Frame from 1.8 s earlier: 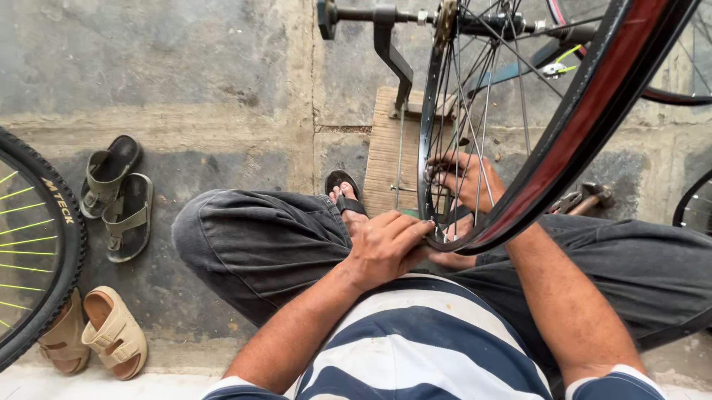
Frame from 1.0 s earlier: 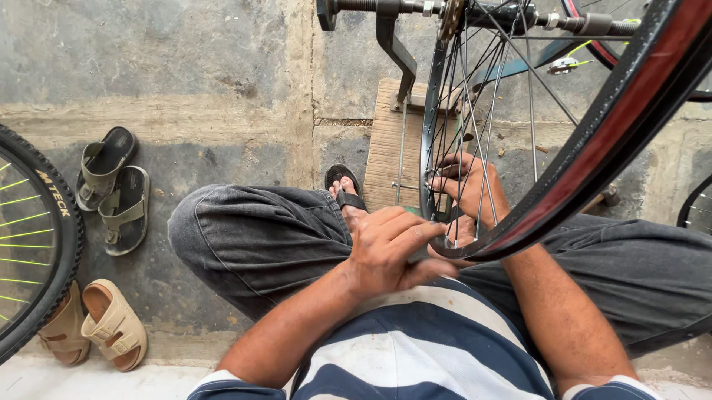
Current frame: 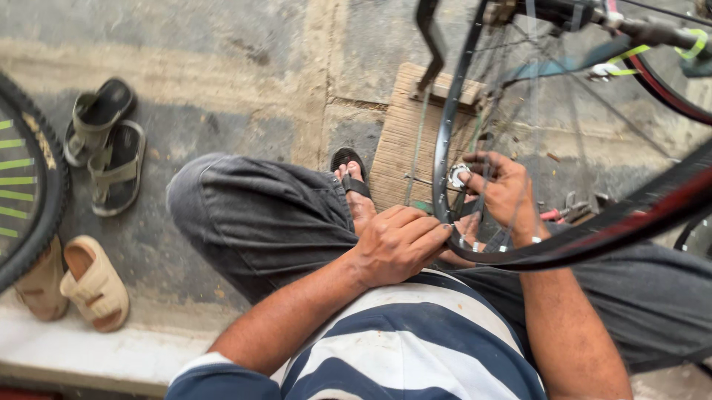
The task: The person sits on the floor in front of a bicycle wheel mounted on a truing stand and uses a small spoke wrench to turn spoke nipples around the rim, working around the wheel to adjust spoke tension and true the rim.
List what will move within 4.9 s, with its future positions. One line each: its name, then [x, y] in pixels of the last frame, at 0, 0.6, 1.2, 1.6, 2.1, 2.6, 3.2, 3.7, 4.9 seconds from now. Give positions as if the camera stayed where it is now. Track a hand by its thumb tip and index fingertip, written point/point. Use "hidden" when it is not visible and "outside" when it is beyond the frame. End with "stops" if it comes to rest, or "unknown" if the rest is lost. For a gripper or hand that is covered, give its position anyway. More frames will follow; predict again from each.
black spoked bicycle wheel with red rim tape: [556, 122] [552, 114] [565, 122] [565, 121] [578, 109] [574, 106] stops
small round metal spoke wrench: [458, 176] [445, 183] [445, 184] [445, 177] [451, 209] [445, 192] [442, 189] [446, 164] [444, 175]
left hand: [439, 249]/[446, 228] [436, 241]/[446, 226] [435, 242]/[444, 224] [433, 237]/[442, 219] [474, 271]/[470, 241] [450, 251]/[456, 230] [445, 254]/[450, 233] [435, 241]/[443, 220] [436, 242]/[444, 222]
right hand: [464, 175]/[466, 160] [453, 190]/[438, 173] [446, 192]/[439, 177] [424, 181]/[451, 164] [473, 216]/[445, 190] [443, 200]/[434, 184] [434, 198]/[442, 185] [454, 165]/[453, 155] [438, 178]/[437, 169]

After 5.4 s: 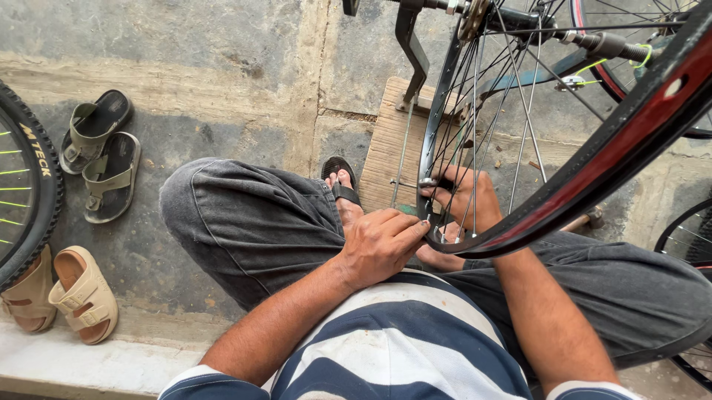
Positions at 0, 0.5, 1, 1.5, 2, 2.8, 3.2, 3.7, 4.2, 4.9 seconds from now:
small round metal spoke wrench: [428, 183] [430, 182] [432, 178] [437, 181] [430, 182] [466, 170] [472, 173] [470, 174] [477, 172] [514, 158]
left hand: [420, 241]/[427, 223] [422, 243]/[427, 224] [421, 242]/[428, 222] [421, 243]/[428, 224] [419, 243]/[428, 223] [462, 265]/[455, 236] [417, 243]/[419, 220] [419, 245]/[423, 223] [442, 279]/[443, 214] [431, 252]/[433, 229]
right hand: [430, 188]/[432, 180] [439, 185]/[430, 171] [415, 181]/[434, 178] [444, 183]/[437, 173] [431, 187]/[426, 174] [469, 178]/[466, 161] [479, 176]/[475, 161] [474, 176]/[472, 162] [477, 171]/[477, 158] [513, 163]/[519, 148]

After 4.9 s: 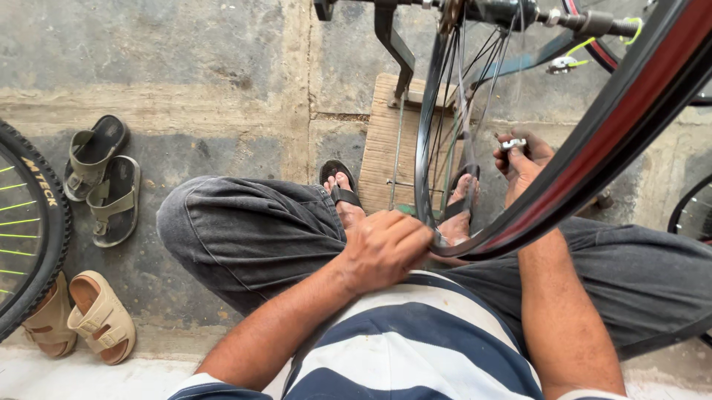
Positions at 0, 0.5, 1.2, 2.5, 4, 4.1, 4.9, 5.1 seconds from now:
black spoked bicycle wheel with red rim tape: [531, 111] [532, 114] [531, 116] [524, 92] [540, 84] [547, 82] [532, 106] [529, 110]
small round metal spoke wrench: [513, 144] [503, 146] [501, 147] [456, 170] [451, 192] [452, 186] [431, 186] [438, 184]
left hand: [433, 251]/[431, 227] [422, 241]/[422, 222] [445, 258]/[435, 242] [436, 132]/[434, 126] [461, 212]/[447, 184] [462, 204]/[448, 181] [413, 182]/[411, 166] [413, 241]/[413, 217]
right hand: [511, 149]/[517, 134] [503, 150]/[505, 134] [502, 150]/[504, 135] [456, 170]/[453, 157] [442, 235]/[442, 224] [444, 237]/[443, 226] [436, 198]/[437, 177] [439, 191]/[438, 175]

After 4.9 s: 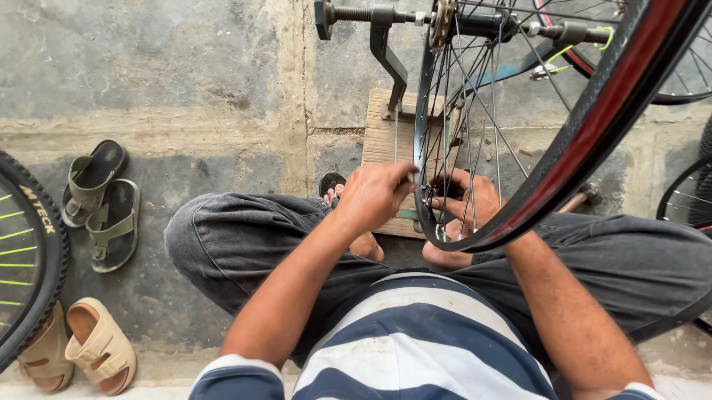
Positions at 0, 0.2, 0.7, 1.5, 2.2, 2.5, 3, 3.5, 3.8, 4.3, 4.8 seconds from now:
black spoked bicycle wheel with red rim tape: [523, 109] [520, 113] [521, 112] [502, 5] [516, 13] outside [517, 110] [514, 117] [516, 118] [520, 121] [516, 115]
small round metal spoke wrench: [431, 191] [438, 189] [444, 184] [432, 165] [451, 172] [459, 176] [472, 181] [471, 182] [470, 182] [479, 183] [460, 182]
left hand: [415, 187]/[412, 171] [419, 244]/[417, 221] [427, 250]/[427, 227] [419, 194]/[417, 184] [458, 216]/[447, 191] [484, 228]/[474, 206] [424, 246]/[426, 227] [425, 245]/[426, 225] [425, 244]/[428, 225] [434, 256]/[435, 237] [423, 187]/[421, 176]
right hand: [437, 202]/[436, 183] [440, 195]/[438, 181] [449, 184]/[451, 170] [397, 168]/[418, 150] [439, 156]/[450, 136] [455, 176]/[464, 173] [463, 184]/[463, 171] [461, 184]/[461, 173] [462, 181]/[466, 169] [464, 182]/[470, 168] [456, 186]/[458, 164]

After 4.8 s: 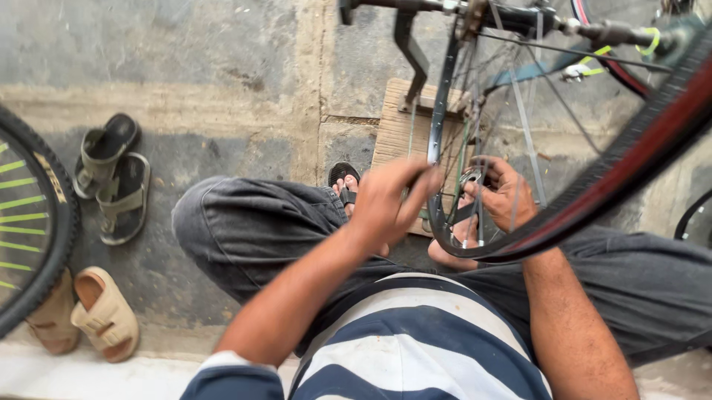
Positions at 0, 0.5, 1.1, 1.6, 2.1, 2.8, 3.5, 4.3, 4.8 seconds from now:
black spoked bicycle wheel with red rim tape: [540, 114] [551, 97] [554, 95] [555, 96] [547, 110] [548, 112] [544, 118] stops
small round metal spoke wrench: [472, 180] [456, 179] [461, 189] [458, 208] [437, 185] [495, 163] [494, 166] [443, 182] [440, 183]
left hand: [435, 183]/[433, 171] [457, 154]/[458, 148] [457, 178]/[450, 167] [469, 222]/[464, 209] [437, 167]/[430, 161] [456, 252]/[453, 232] [433, 239]/[438, 223] [436, 248]/[441, 229] [435, 247]/[439, 228]
right hand: [467, 184]/[471, 161] [448, 187]/[451, 162] [453, 221]/[457, 205] [468, 248]/[470, 235] [445, 190]/[441, 180] [497, 164]/[496, 146] [499, 166]/[497, 149] [447, 194]/[440, 175] [439, 189]/[439, 178]

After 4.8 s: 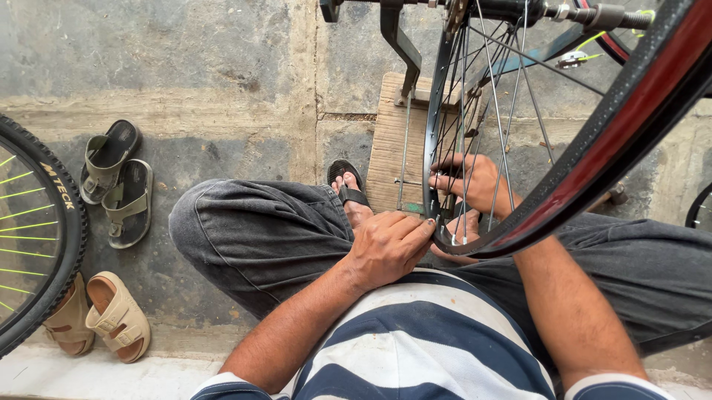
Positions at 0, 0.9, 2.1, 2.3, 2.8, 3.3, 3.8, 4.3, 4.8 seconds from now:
black spoked bicycle wheel with red rim tape: [537, 111] [533, 111] [540, 110] [539, 109] [548, 108] [551, 102] [551, 103] [538, 117] [540, 115]
small round metal spoke wrench: [436, 178] [444, 211] [446, 170] [436, 176] [441, 180] [450, 190] [453, 178] [456, 158] [472, 158]
left hand: [429, 242]/[432, 224] [462, 267]/[458, 244] [431, 236]/[428, 216] [431, 163]/[425, 152] [438, 166]/[440, 156] [445, 180]/[448, 165] [446, 179]/[434, 160] [480, 244]/[469, 206] [427, 233]/[424, 216]
right hand: [435, 183]/[435, 172] [461, 222]/[435, 198] [447, 174]/[442, 158] [437, 178]/[435, 164] [432, 185]/[437, 171] [454, 183]/[453, 172] [457, 191]/[442, 165] [459, 163]/[459, 146] [477, 159]/[476, 147]

